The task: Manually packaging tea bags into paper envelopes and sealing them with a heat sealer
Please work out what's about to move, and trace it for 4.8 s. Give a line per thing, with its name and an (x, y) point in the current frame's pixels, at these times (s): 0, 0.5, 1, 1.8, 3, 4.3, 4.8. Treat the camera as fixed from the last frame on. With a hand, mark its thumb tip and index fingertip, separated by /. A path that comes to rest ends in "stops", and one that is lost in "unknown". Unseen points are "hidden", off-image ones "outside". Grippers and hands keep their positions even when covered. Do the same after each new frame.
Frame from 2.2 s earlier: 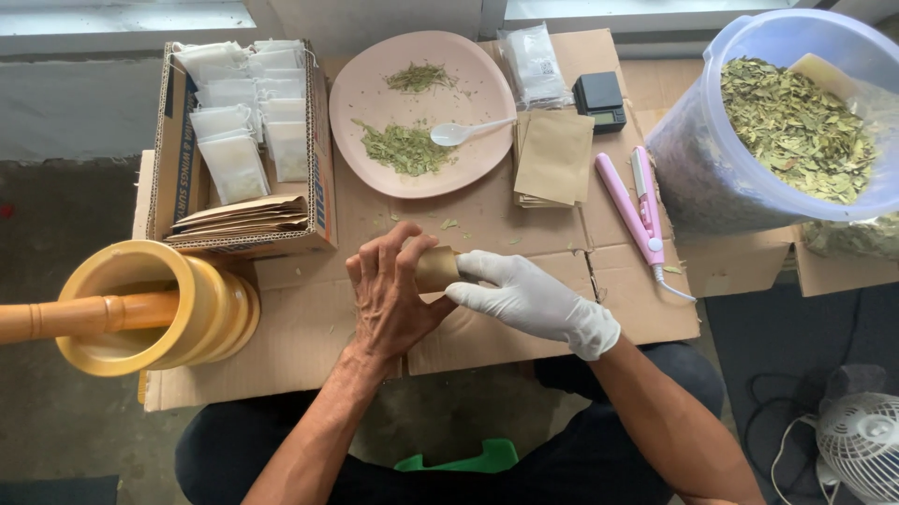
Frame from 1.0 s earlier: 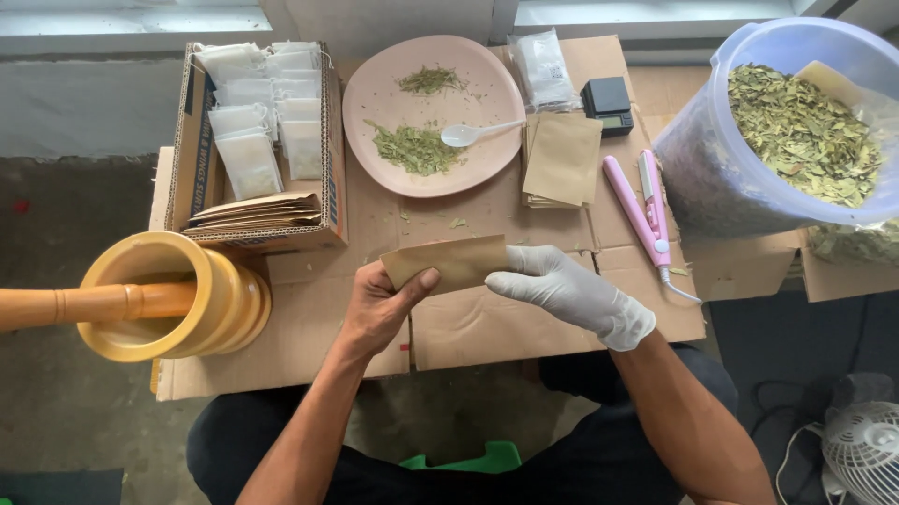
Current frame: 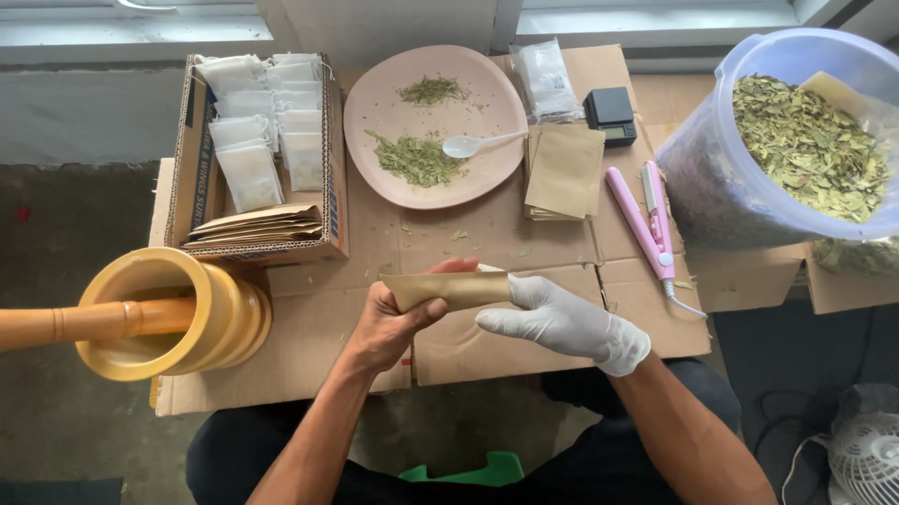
brown paper envelope: (447, 290) (444, 267) (457, 278) (428, 237) (449, 250) (453, 313) (462, 287)
left hand: (453, 301)/(461, 269) (416, 277)/(421, 226) (437, 295)/(433, 245) (404, 252)/(407, 233) (422, 274)/(414, 255) (444, 276)/(445, 270) (447, 286)/(452, 265)
right hand: (465, 321)/(439, 300) (469, 294)/(442, 278) (469, 294)/(448, 282) (485, 229)/(503, 185) (484, 242)/(497, 200) (463, 276)/(467, 279) (486, 255)/(488, 259)

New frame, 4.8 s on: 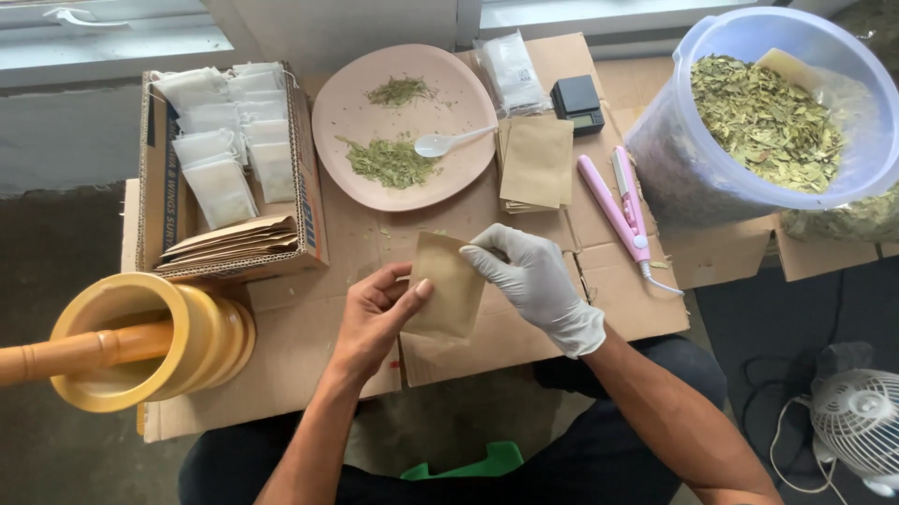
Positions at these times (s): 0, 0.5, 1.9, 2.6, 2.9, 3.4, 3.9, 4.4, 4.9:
brown paper envelope: (444, 285) (440, 277) (426, 278) stops
pink heat sealer: (622, 212) (620, 201) (470, 255) stops
left hand: (429, 286)/(433, 264) (423, 279)/(428, 261) (414, 276)/(420, 264) (411, 278)/(419, 267) (400, 270)/(418, 266) stops
right hand: (465, 252)/(467, 255) (602, 212)/(644, 190) (461, 280)/(459, 237) (463, 266)/(461, 241) stops

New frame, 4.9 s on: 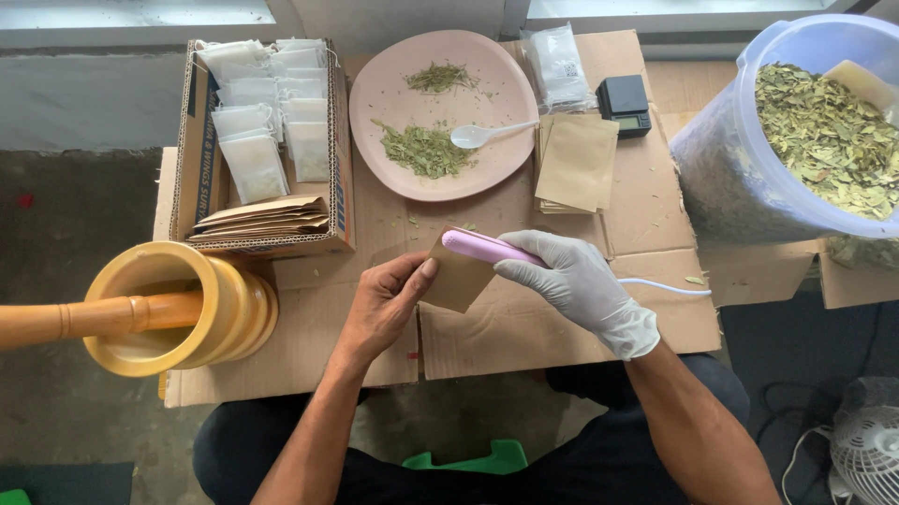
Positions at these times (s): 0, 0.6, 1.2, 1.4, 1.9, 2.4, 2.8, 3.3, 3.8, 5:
pink heat sealer: (500, 251) (501, 251) (500, 251) (501, 251) (502, 251) (502, 251) (503, 252) (502, 252) (502, 252) (553, 208)
right hand: (496, 264)/(493, 242) (495, 265)/(492, 242) (497, 267)/(494, 242) (497, 267)/(494, 242) (497, 265)/(495, 241) (497, 267)/(495, 243) (497, 266)/(495, 243) (496, 266)/(496, 242) (496, 267)/(495, 242) (537, 236)/(544, 180)

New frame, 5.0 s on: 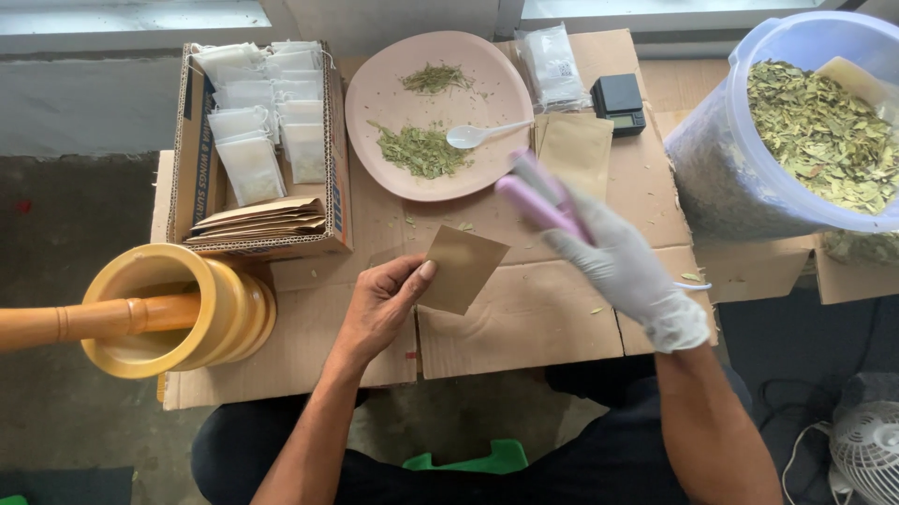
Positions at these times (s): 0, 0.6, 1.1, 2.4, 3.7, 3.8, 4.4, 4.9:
brown paper envelope: (461, 269) (463, 270) (455, 269) (466, 264) (260, 207) (264, 203) (264, 203) hidden
pink heat sealer: (548, 206) (661, 192) (646, 203) (655, 220) stops
left hand: (427, 268)/(440, 260) (431, 269)/(447, 270) (420, 269)/(436, 261) (440, 280)/(467, 253) (200, 203)/(223, 219) (216, 210)/(258, 185) (270, 179)/(256, 208) (232, 153)/(243, 119)
right hand: (532, 235)/(538, 179) (641, 208)/(677, 180) (619, 221)/(668, 189) (494, 264)/(483, 249) (555, 215)/(547, 199) stops

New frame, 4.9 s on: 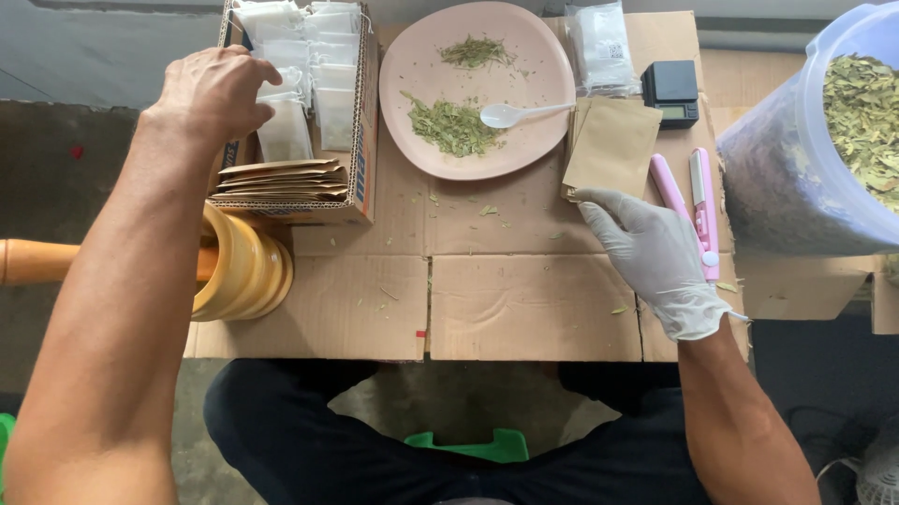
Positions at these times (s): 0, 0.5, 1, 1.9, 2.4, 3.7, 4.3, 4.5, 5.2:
pink heat sealer: (695, 216) (695, 216) (695, 216) (695, 216) (695, 216) (695, 216) (691, 209) (690, 207) (629, 243)
white tea bag with string: (285, 132) (285, 130) (294, 81) (542, 231) (531, 237) (547, 243) (487, 225) (481, 232) (480, 247)
left hand: (264, 111)/(278, 77) (264, 104)/(262, 105) (271, 57)/(271, 63) (518, 207)/(540, 206) (518, 237)/(517, 230) (531, 269)/(508, 193) (460, 253)/(443, 172) (463, 259)/(441, 176) (466, 272)/(454, 186)
right hand: (588, 208)/(582, 190) (592, 210)/(589, 195) (599, 204)/(590, 189) (528, 218)/(541, 205) (515, 231)/(523, 213) (554, 206)/(560, 200) (661, 228)/(724, 216) (657, 229)/(717, 225) (609, 274)/(591, 207)

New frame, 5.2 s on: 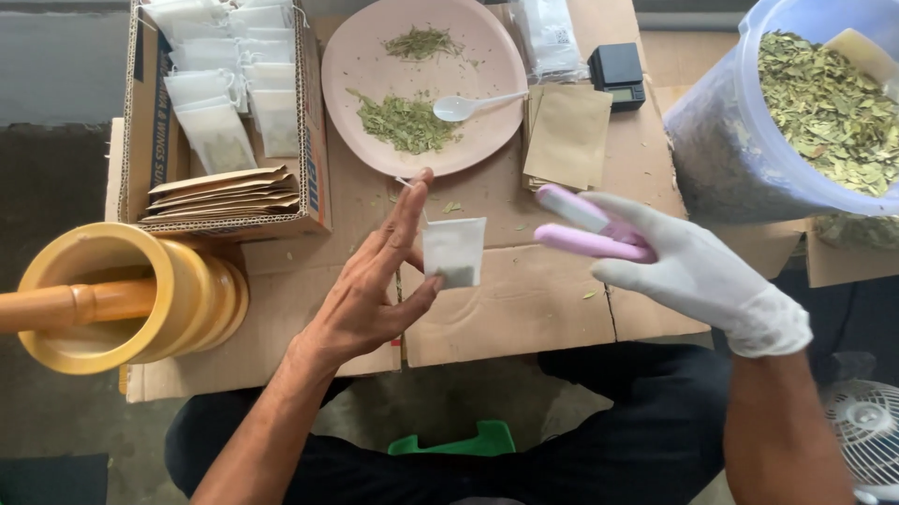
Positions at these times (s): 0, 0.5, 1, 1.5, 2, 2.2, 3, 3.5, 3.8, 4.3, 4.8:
pink heat sealer: (601, 233) (513, 254) (505, 254) (497, 252) (496, 259) (496, 262) (491, 256) (491, 253) (490, 243) (491, 213) (490, 216)
white tea bag with string: (454, 252) (470, 272) (471, 274) (464, 265) (459, 276) (457, 280) (457, 275) (457, 271) (460, 264) (459, 236) (456, 241)
left hand: (440, 277)/(419, 190) (455, 295)/(455, 215) (453, 291)/(458, 214) (464, 281)/(444, 203) (461, 282)/(443, 196) (460, 286)/(441, 198) (460, 278)/(437, 194) (455, 272)/(436, 193) (456, 262)/(440, 180) (456, 235)/(434, 149) (455, 242)/(435, 154)
right hand: (585, 265)/(560, 198) (509, 277)/(503, 240) (501, 273)/(498, 248) (492, 269)/(490, 243) (492, 278)/(490, 251) (492, 280)/(490, 253) (486, 270)/(490, 237) (483, 268)/(490, 233) (489, 258)/(490, 225) (488, 228)/(491, 200) (490, 228)/(493, 203)

